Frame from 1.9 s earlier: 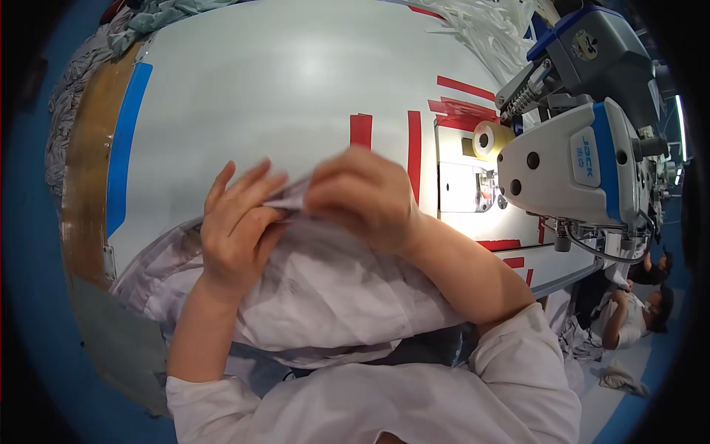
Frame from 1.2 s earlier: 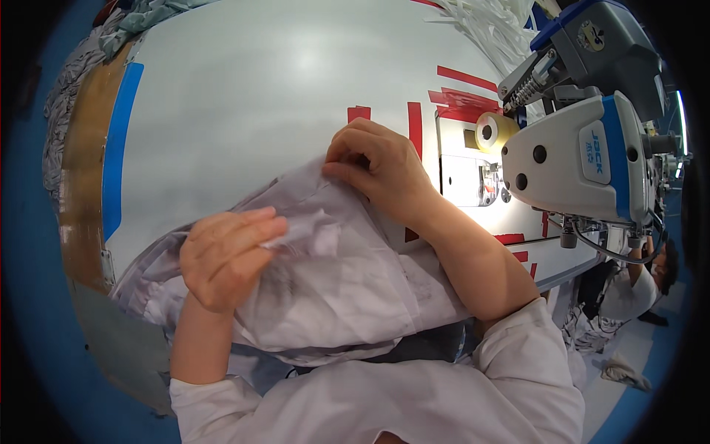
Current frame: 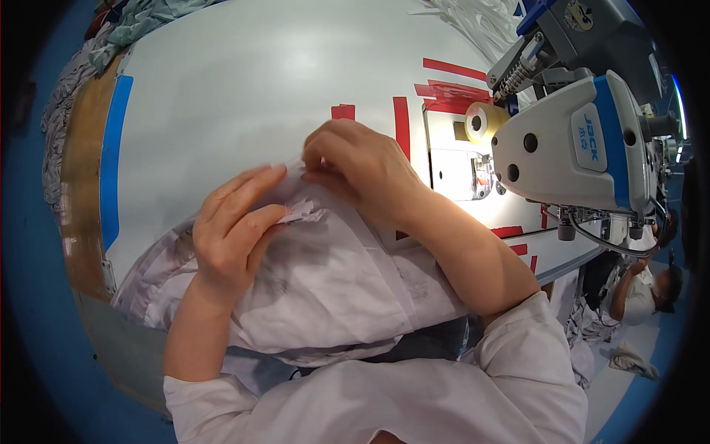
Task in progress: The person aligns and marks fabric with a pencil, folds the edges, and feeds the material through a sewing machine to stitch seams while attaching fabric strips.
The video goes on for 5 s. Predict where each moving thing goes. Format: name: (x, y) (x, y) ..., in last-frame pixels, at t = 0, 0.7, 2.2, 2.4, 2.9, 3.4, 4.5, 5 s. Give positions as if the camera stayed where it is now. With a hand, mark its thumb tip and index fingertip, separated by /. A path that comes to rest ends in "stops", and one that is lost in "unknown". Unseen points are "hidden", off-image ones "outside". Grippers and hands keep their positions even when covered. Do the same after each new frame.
pale lilac fabric with floral print: (316, 277) (314, 279) (406, 425) (429, 382) (400, 327) (394, 325) (396, 325) (396, 359)
left hand: (292, 220)/(281, 209) (290, 243)/(280, 230) outside (251, 427)/(248, 415) (254, 360)/(255, 341) (245, 355)/(245, 343) (255, 363)/(253, 360) (114, 381)/(112, 380)
right hand: (309, 180)/(319, 165) (307, 171)/(310, 161) (588, 323)/(575, 316) (647, 316)/(644, 301) (606, 312)/(603, 306) (612, 303)/(609, 298) (604, 304)/(614, 298) (599, 293)/(607, 281)

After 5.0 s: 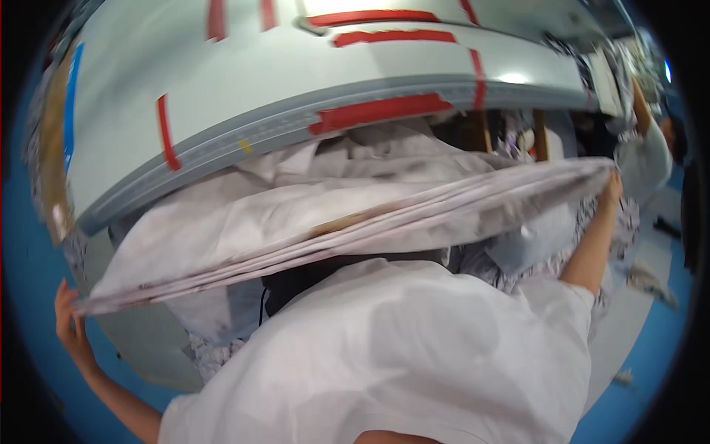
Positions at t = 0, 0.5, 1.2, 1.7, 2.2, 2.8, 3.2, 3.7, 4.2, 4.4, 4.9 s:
pale lilac fabric with floral print: (338, 216) (372, 205) (303, 201) (250, 182) (327, 181) (320, 177) (260, 186) (353, 183) (383, 134) (429, 143) (443, 148)
left hand: (77, 307)/(77, 308) (104, 294)/(102, 299) (100, 283)/(96, 287) (97, 225)/(95, 229) (87, 238)/(91, 236) (92, 236)/(97, 236) (95, 236)/(96, 237) (84, 234)/(91, 234) (90, 35)/(77, 32) (445, 72)/(460, 43) (412, 67)/(420, 61)
right hand: (603, 176)/(609, 162) (547, 163)/(547, 167) (461, 173)/(459, 167) (461, 100)/(464, 91) (456, 100)/(457, 91) (485, 120)/(485, 109) (496, 104)/(502, 98) (474, 93)/(473, 88) (467, 84)/(466, 79) (459, 85)/(460, 73) (460, 99)/(465, 95)

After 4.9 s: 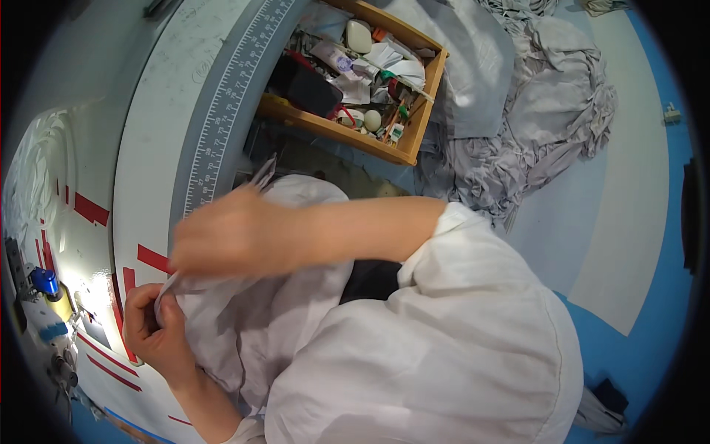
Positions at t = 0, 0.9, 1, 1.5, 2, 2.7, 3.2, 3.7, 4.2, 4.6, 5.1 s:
pale lilac fabric with floral print: (261, 311) (214, 326) (210, 330) (205, 337) (205, 339) (208, 329) (211, 327) (212, 327) (211, 342) (218, 344) (216, 361)
wooden pencil: (413, 112) (409, 100) (423, 114) (165, 276) (170, 266) (416, 127) (412, 113) (406, 118) (395, 128) stops
left hand: (165, 295)/(158, 289) (166, 303)/(160, 305) (165, 303)/(160, 304) (165, 304)/(159, 303) (170, 303)/(162, 306) (168, 299)/(151, 306) (163, 296)/(145, 305) (160, 298)/(146, 304) (163, 300)/(152, 304) (164, 297)/(152, 302) (170, 305)/(155, 312)
right hand: (207, 257)/(203, 247) (394, 106)/(391, 97) (407, 110)/(388, 107) (147, 301)/(144, 292) (158, 302)/(164, 289) (402, 114)/(400, 110) (404, 112)/(397, 102) (387, 124)/(377, 107) (205, 271)/(178, 276) (189, 270)/(181, 273) (185, 291)/(175, 295)

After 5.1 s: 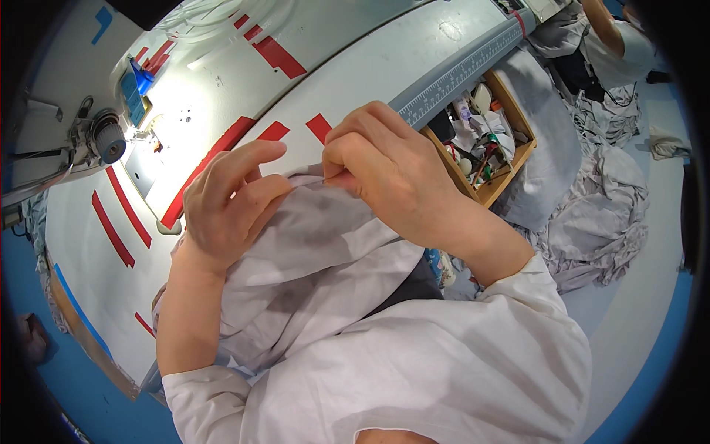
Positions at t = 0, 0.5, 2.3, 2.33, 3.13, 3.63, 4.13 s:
pale lilac fabric with floral print: (311, 261) (320, 294) (234, 252) (233, 252) (235, 248) (274, 239) (270, 226)
left hand: (286, 188)/(286, 177) (264, 274)/(251, 267) (181, 201)/(170, 193) (181, 202)/(170, 195) (181, 200)/(172, 206) (172, 201)/(170, 203) (169, 201)/(168, 205)
right hand: (336, 178)/(344, 169) (355, 258)/(363, 232) (194, 193)/(195, 181) (193, 193)/(195, 181) (194, 183)/(209, 165) (193, 188)/(200, 166) (352, 92)/(352, 77)

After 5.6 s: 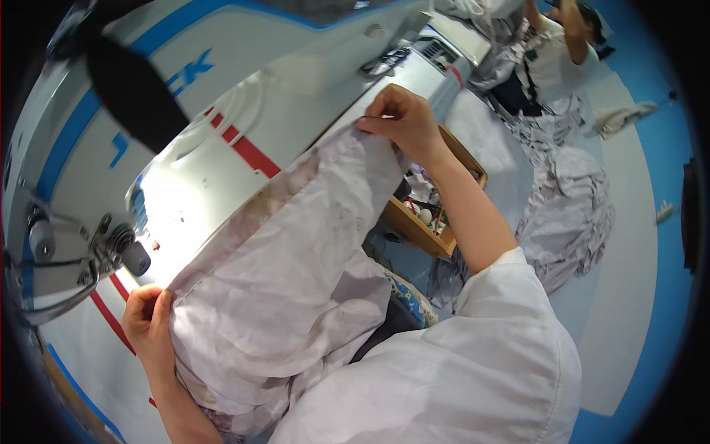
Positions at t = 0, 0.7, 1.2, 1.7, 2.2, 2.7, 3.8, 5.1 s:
pale lilac fabric with floral print: (283, 289) (241, 317) (240, 315) (239, 315) (238, 312) (238, 316) (237, 316) (173, 363)
left hand: (164, 289)/(163, 291) (170, 267)/(166, 270) (154, 259)/(141, 281) (153, 268)/(142, 271) (158, 267)/(147, 272) (147, 260)/(143, 261) (140, 255)/(144, 262) (153, 380)/(125, 353)
right hand: (360, 123)/(370, 113) (201, 243)/(212, 232) (214, 211)/(216, 202) (214, 208)/(217, 196) (200, 187)/(204, 173) (190, 174)/(195, 158) (185, 180)/(191, 158) (290, 383)/(292, 387)

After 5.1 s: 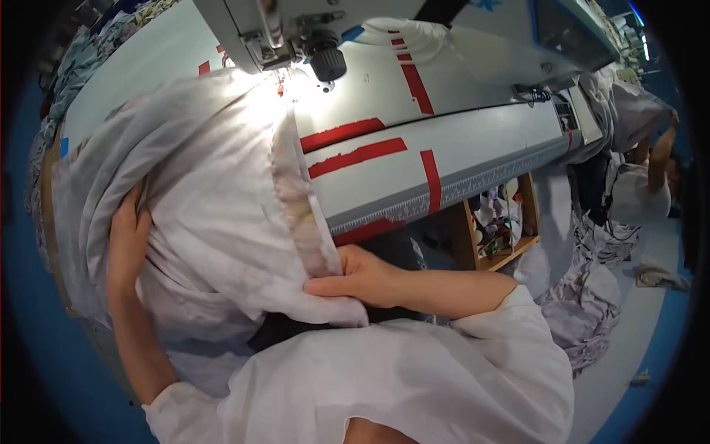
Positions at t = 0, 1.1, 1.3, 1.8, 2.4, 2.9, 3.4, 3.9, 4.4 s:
pale lilac fabric with floral print: (205, 205) (200, 212) (191, 198) (226, 206) (198, 195) (225, 214) (233, 206) (240, 211) (226, 170)
left hand: (161, 215)/(153, 174) (313, 189)/(305, 160) (286, 167)/(290, 123) (270, 140)/(282, 113) (294, 172)/(272, 117) (342, 277)/(340, 231) (327, 279)/(334, 261) (247, 175)/(203, 137) (204, 104)/(183, 87)
right hand: (315, 285)/(306, 294) (341, 260)/(323, 252) (348, 260)/(331, 253) (340, 244)/(321, 233) (328, 224)/(307, 215) (345, 251)/(332, 239) (367, 257)/(369, 251) (367, 266)/(374, 262) (355, 244)/(359, 237)

